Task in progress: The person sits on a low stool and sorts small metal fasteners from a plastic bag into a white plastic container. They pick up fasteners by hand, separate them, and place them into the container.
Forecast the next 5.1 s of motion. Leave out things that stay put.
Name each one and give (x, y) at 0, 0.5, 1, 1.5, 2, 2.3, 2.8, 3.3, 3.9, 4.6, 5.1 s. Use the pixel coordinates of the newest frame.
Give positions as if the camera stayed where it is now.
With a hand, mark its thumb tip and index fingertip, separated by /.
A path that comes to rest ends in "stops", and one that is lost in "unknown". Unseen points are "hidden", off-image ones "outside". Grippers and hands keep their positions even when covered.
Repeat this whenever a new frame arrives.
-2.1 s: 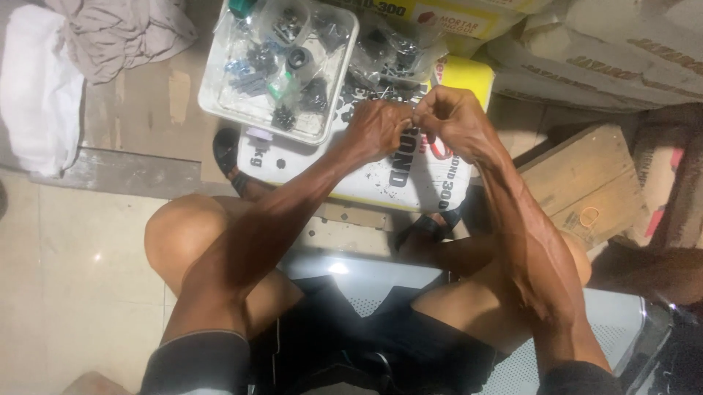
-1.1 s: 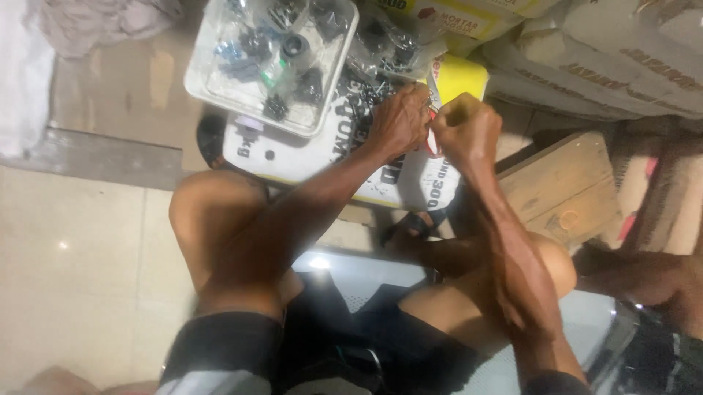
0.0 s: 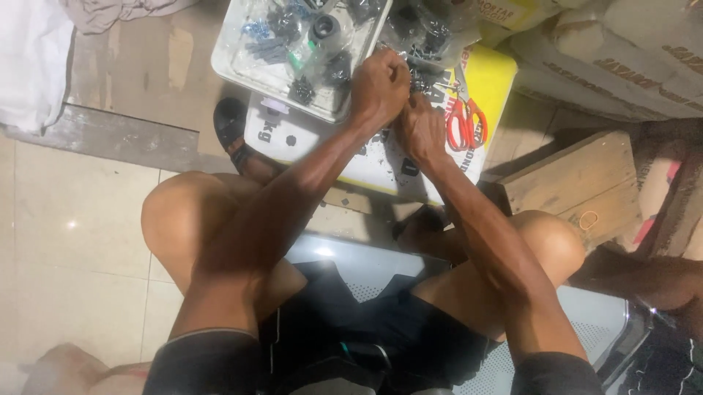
small metal fastener: hidden (463, 83) (460, 99) (480, 82) (473, 105) hidden hidden hidden hidden hidden hidden
small metal fastener: hidden hidden hidden hidden hidden hidden hidden (454, 96) (479, 87) (462, 80) (457, 99)
left hand: (401, 69)/(405, 76) (443, 86)/(437, 96) (428, 93)/(442, 103) (474, 70)/(465, 85) (412, 52)/(421, 76) (405, 95)/(400, 100) (421, 68)/(423, 78) (436, 96)/(448, 92) (455, 79)/(448, 93) (448, 77)/(446, 83) (402, 71)/(415, 78)
right hand: (401, 103)/(405, 106) (479, 87)/(476, 86) (473, 100)/(469, 105) (481, 85)/(490, 81) (474, 103)/(475, 107) (440, 120)/(438, 115) (412, 103)/(413, 105) (467, 104)/(466, 95) (496, 91)/(492, 90) (473, 84)/(481, 81) (460, 103)/(457, 98)

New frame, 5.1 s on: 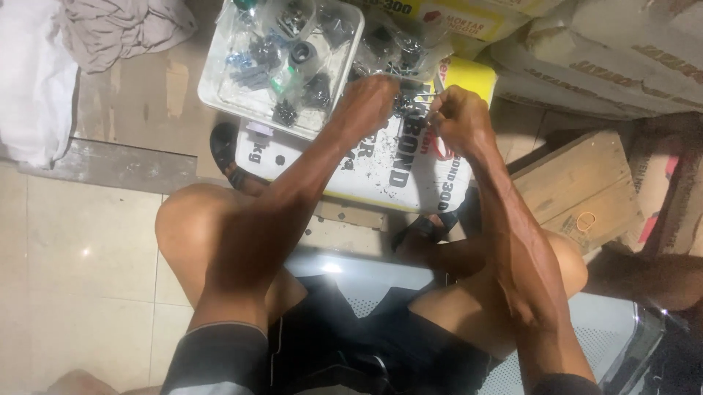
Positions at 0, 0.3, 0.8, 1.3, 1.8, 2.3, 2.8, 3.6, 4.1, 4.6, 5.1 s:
small metal fastener: hidden hidden hidden (428, 104) (433, 97) (427, 89) (431, 110) hidden hidden hidden hidden
small metal fastener: hidden hidden hidden hidden hidden hidden hidden hidden (424, 101) (440, 104) (428, 93)
left hand: (378, 90)/(393, 96) (381, 91)/(387, 94) (380, 100)/(379, 107) (417, 111)/(420, 110) (409, 101)/(420, 108) (428, 91)/(413, 91) (378, 116)/(381, 113) (378, 113)/(376, 115) (416, 101)/(419, 106) (419, 96)/(414, 112) (419, 98)/(410, 86)
right hand: (437, 116)/(432, 112) (427, 122)/(424, 129) (407, 114)/(405, 108) (437, 101)/(438, 96) (450, 102)/(445, 92) (435, 90)/(437, 97) (437, 121)/(433, 112) (405, 103)/(403, 95) (431, 105)/(430, 101) (454, 109)/(454, 105) (436, 107)/(430, 93)

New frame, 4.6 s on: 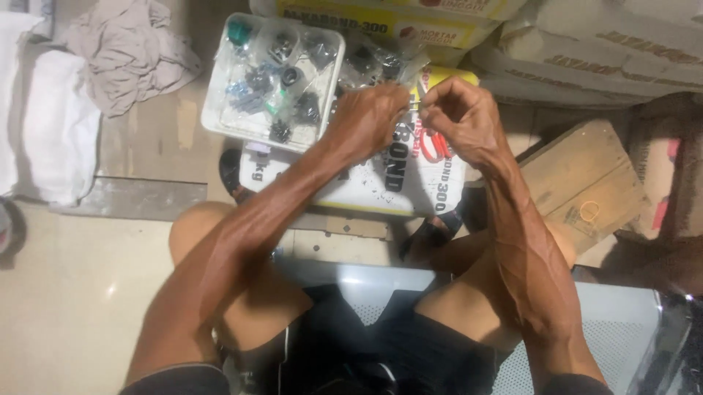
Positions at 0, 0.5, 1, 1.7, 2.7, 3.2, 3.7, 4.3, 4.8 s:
small metal fastener: (416, 108) (406, 101) (411, 121) hidden hidden hidden hidden hidden hidden
small metal fastener: hidden hidden hidden hidden (418, 100) (410, 98) (405, 118) hidden hidden
left hand: (397, 104)/(394, 118) (399, 105)/(389, 96) (401, 117)/(399, 118) (374, 93)/(379, 102) (407, 98)/(403, 109) (401, 94)/(404, 93) (394, 94)/(397, 96) (372, 78)/(374, 93) (391, 91)/(397, 86)
right hand: (428, 111)/(428, 107) (415, 112)/(408, 100) (413, 130)/(412, 125) (409, 115)/(414, 120) (423, 99)/(433, 87) (414, 94)/(420, 96) (414, 121)/(413, 119) (402, 110)/(403, 122) (412, 111)/(406, 108)

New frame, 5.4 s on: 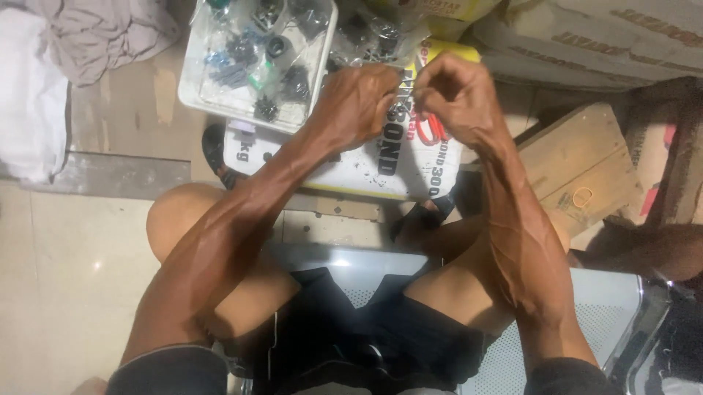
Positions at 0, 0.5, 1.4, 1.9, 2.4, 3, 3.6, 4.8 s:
small metal fastener: (408, 91) (413, 76) hidden hidden hidden hidden hidden hidden
left hand: (384, 89)/(389, 101) (404, 69)/(403, 63) (375, 56)/(382, 56) (375, 43)/(385, 49) (392, 78)/(392, 68) (388, 77)/(394, 91) (399, 66)/(397, 68) (378, 37)/(392, 37)
right hand: (429, 92)/(422, 90) (426, 77)/(419, 83) (403, 102)/(405, 105) (359, 79)/(364, 67) (423, 91)/(412, 87) (413, 79)/(414, 77) (404, 76)/(404, 71) (374, 101)/(378, 115)

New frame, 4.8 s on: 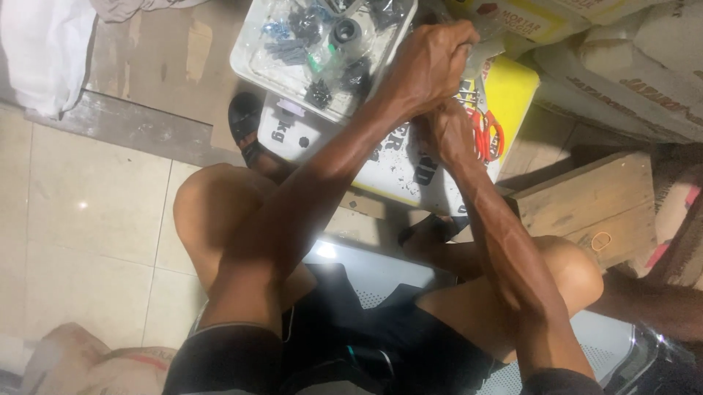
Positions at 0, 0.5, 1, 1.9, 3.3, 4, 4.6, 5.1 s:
small metal fastener: hidden hidden (491, 109) (470, 99) hidden hidden hidden hidden
small metal fastener: hidden hidden hidden hidden hidden hidden (501, 81) (476, 96)
left hand: (461, 43)/(474, 45) (456, 43)/(467, 54) (475, 107)/(465, 121) (453, 84)/(451, 100) (456, 61)/(461, 69) (449, 83)/(460, 84) (462, 82)/(469, 92) (454, 87)/(457, 102)
right hand: (426, 105)/(428, 120) (428, 97)/(431, 106) (508, 111)/(504, 110) (481, 108)/(481, 103) (456, 111)/(454, 130) (443, 118)/(439, 104) (517, 96)/(518, 89) (489, 103)/(485, 104)

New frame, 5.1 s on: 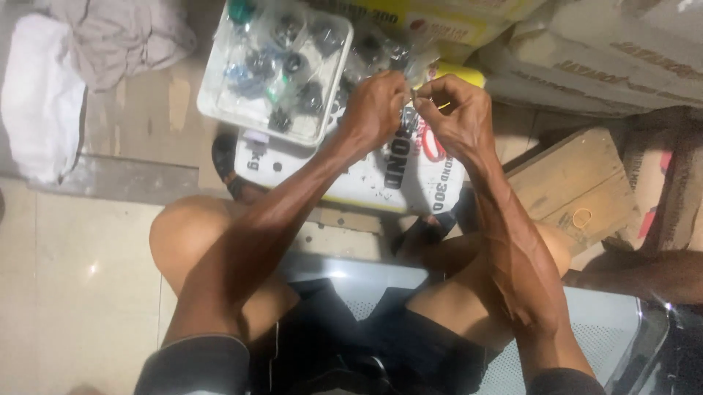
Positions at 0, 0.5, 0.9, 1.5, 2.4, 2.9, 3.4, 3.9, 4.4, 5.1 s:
small metal fastener: hidden hidden hidden hidden (422, 99) (427, 96) (422, 77) (411, 88) (417, 95) hidden
left hand: (396, 92)/(400, 104) (411, 91)/(415, 98) (386, 111)/(383, 110) (395, 23)/(395, 40) (410, 99)/(421, 85) (398, 81)/(407, 79) (402, 85)/(394, 98) (407, 85)/(405, 95) (382, 94)/(389, 102) (387, 110)/(392, 89)
right hand: (423, 99)/(420, 101) (424, 103)/(427, 107) (426, 125)/(430, 117) (397, 105)/(394, 112) (431, 102)/(429, 94) (437, 93)/(441, 88) (430, 80)/(429, 83) (426, 88)/(421, 88) (430, 100)/(422, 98) (418, 112)/(414, 111)

